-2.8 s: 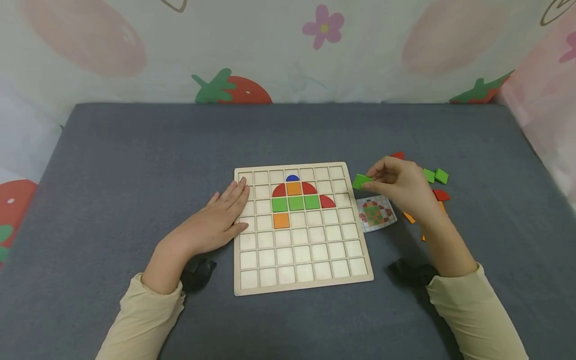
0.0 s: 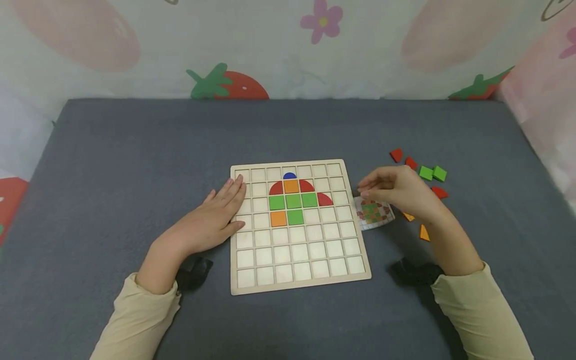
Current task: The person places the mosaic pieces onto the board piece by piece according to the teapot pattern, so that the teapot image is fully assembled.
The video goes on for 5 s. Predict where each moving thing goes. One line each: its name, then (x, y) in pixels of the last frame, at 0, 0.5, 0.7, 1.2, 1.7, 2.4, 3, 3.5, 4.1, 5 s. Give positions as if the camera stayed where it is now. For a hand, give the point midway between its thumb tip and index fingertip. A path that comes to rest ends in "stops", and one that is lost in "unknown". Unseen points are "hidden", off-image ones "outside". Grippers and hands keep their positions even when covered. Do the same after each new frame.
orange square tile: hidden (435, 206) (435, 206) (435, 206) (435, 206) (435, 205) (435, 205) (435, 206) (430, 188) (350, 182)

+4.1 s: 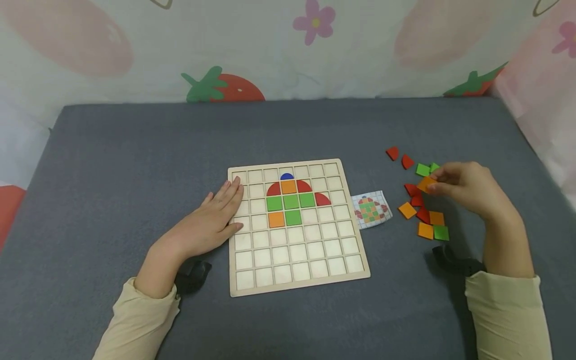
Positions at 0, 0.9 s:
orange square tile: (427, 185) (346, 182)
right hand: (414, 186) (344, 181)

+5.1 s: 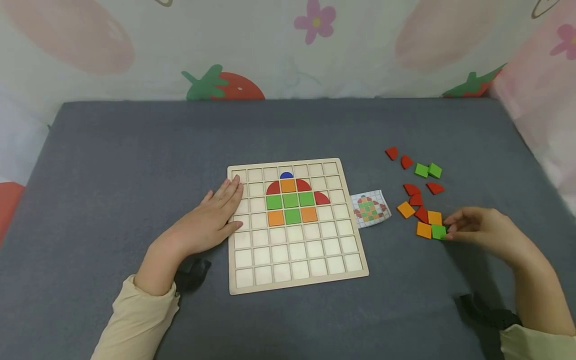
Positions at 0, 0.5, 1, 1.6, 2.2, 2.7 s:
green square tile: (438, 232) (426, 234) (419, 231) (405, 235) (398, 215) (395, 202)
right hand: (427, 227) (412, 233) (407, 230) (395, 234) (386, 217) (383, 205)

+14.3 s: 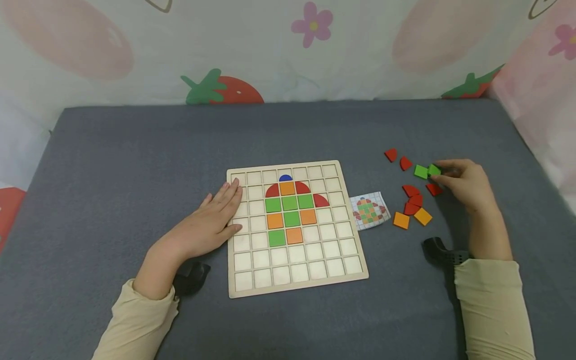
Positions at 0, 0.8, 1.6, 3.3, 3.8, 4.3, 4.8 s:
green square tile: (434, 171) (433, 171) (392, 169) (317, 229) (311, 233) stops
right hand: (419, 171) (420, 170) (383, 168) (314, 225) (310, 228) (313, 226) (350, 206)

